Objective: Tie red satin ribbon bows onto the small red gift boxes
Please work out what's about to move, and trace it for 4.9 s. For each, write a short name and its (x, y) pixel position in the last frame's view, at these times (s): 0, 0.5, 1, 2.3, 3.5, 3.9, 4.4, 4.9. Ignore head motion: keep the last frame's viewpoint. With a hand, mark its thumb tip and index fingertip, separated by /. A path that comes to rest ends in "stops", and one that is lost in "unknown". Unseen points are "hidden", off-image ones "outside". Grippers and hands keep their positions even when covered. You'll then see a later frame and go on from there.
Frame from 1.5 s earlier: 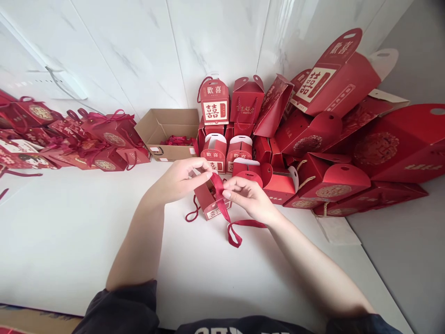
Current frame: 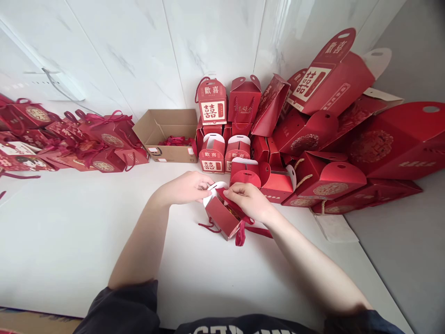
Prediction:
red satin ribbon: (241, 225) (240, 226) (240, 226) (182, 184) (226, 193) (226, 197) (227, 201) (225, 201)
left hand: (216, 197)/(216, 197) (216, 199)/(218, 198) (219, 190)/(213, 198) (116, 163)/(120, 163) (209, 196)/(213, 205) (222, 206)/(227, 197) (213, 208)/(209, 210) (199, 197)/(188, 208)
right hand: (224, 191)/(228, 206) (223, 190)/(225, 205) (222, 190)/(233, 205) (246, 209)/(249, 218) (242, 194)/(252, 205) (242, 198)/(255, 211) (252, 198)/(251, 198) (256, 195)/(247, 195)

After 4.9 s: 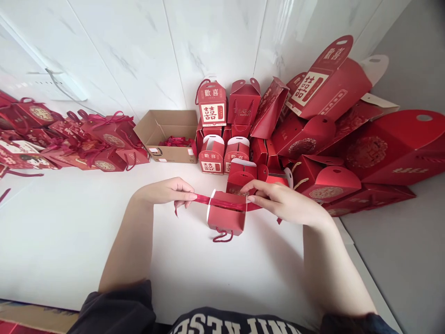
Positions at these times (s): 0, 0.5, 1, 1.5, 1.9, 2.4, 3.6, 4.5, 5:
small red gift box with cord handle: (227, 213) (225, 215) (225, 216) (230, 217) (230, 216) (230, 216) (230, 216) (230, 216) (238, 214)
red satin ribbon: (222, 203) (225, 203) (239, 190) (240, 173) (239, 173) (235, 173) (232, 176) (228, 176) (243, 181)
left hand: (198, 199)/(187, 209) (226, 189)/(217, 205) (212, 169)/(223, 182) (231, 165)/(231, 165) (237, 170)/(236, 181) (234, 161)/(228, 184) (227, 153)/(226, 168) (222, 157)/(219, 177) (256, 217)/(244, 176)
right hand: (252, 198)/(244, 197) (241, 194)/(237, 197) (246, 189)/(232, 186) (242, 165)/(240, 167) (237, 165)/(240, 163) (234, 165)/(241, 151) (225, 167)/(237, 172) (227, 173)/(232, 171) (241, 170)/(238, 173)

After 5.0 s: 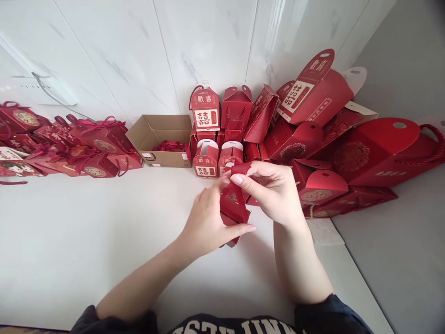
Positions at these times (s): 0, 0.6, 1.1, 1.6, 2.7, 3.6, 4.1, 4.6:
small red gift box with cord handle: (232, 221) (234, 224) (234, 225) (235, 222) (236, 227) (223, 229) stops
red satin ribbon: (236, 188) (248, 198) (249, 196) (246, 197) (235, 193) (241, 192) (215, 206) (220, 202)
left hand: (251, 223)/(238, 182) (240, 229)/(239, 192) (233, 236)/(235, 212) (237, 233)/(239, 227) (237, 220)/(239, 216) (228, 225)/(228, 226) (226, 227)/(233, 215) (228, 221)/(230, 222)
right hand: (234, 178)/(231, 181) (244, 175)/(244, 183) (245, 175)/(246, 184) (242, 174)/(244, 183) (227, 175)/(231, 188) (260, 152)/(261, 181) (226, 196)/(229, 208) (232, 214)/(226, 210)

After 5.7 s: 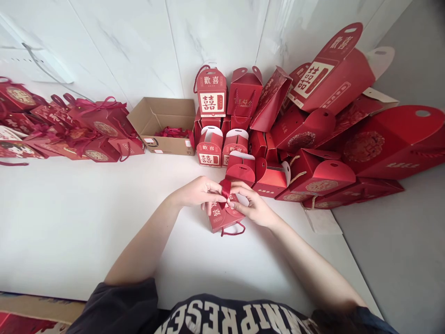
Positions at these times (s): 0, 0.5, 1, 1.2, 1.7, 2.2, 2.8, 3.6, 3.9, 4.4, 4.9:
red satin ribbon: (225, 191) (224, 188) (232, 184) (235, 189) (233, 193) (223, 186) (222, 189) (228, 197) (226, 200) stops
left hand: (227, 200)/(226, 204) (229, 201)/(230, 204) (231, 202)/(230, 204) (232, 200)/(230, 201) (236, 190)/(231, 197) (234, 203)/(232, 206) (236, 192)/(231, 202) stops
right hand: (231, 203)/(226, 197) (224, 187)/(222, 192) (238, 181)/(244, 183) (243, 177)/(246, 179) (243, 180)/(245, 172) (219, 177)/(220, 172) (238, 193)/(228, 188) (241, 200)/(246, 202) (238, 224)/(244, 228) (235, 228)/(234, 232) (237, 222)/(235, 225)

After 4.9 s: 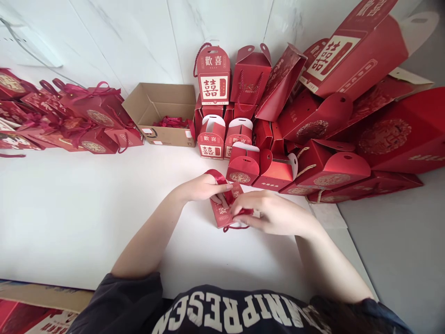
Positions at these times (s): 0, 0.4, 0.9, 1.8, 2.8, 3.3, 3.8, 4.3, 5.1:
red satin ribbon: (227, 195) (229, 195) (228, 193) (225, 190) (225, 193) (223, 194) (224, 189) (228, 194) (232, 209)
left hand: (240, 186)/(233, 198) (239, 186)/(232, 196) (237, 189)/(233, 198) (232, 202)/(229, 208) (232, 199)/(227, 203) (242, 211)/(235, 194) (238, 197)/(235, 195) (232, 187)/(233, 196) (233, 208)/(234, 204)
right hand: (240, 217)/(238, 220) (239, 196)/(239, 193) (243, 187)/(236, 193) (234, 197)/(231, 198) (235, 193)/(237, 199) (234, 192)/(237, 200) (234, 191)/(238, 198) (238, 200)/(239, 200) (242, 206)/(239, 214)

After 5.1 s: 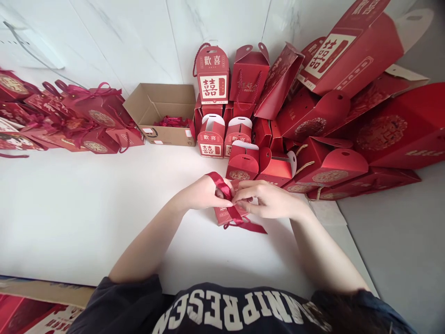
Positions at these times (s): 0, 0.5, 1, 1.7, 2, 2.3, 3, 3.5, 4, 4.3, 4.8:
red satin ribbon: (232, 206) (231, 208) (232, 210) (232, 208) (232, 201) (231, 195) (229, 193) (230, 192) (230, 190) (229, 190) (225, 186)
left hand: (232, 205)/(233, 201) (228, 202)/(237, 203) (229, 200)/(233, 203) (236, 187)/(233, 195) (238, 185)/(231, 196) (238, 182)/(234, 191) (238, 180)/(229, 191) (238, 183)/(232, 194) (238, 178)/(230, 190) (236, 175)/(229, 188) (237, 196)/(238, 195)
right hand: (241, 203)/(238, 211) (240, 192)/(231, 187) (237, 202)/(227, 192) (236, 194)/(239, 193) (237, 198)/(242, 202) (241, 187)/(238, 185) (245, 190)/(244, 191) (238, 186)/(239, 185) (241, 180)/(241, 177) (240, 192)/(240, 190) (240, 208)/(234, 214)

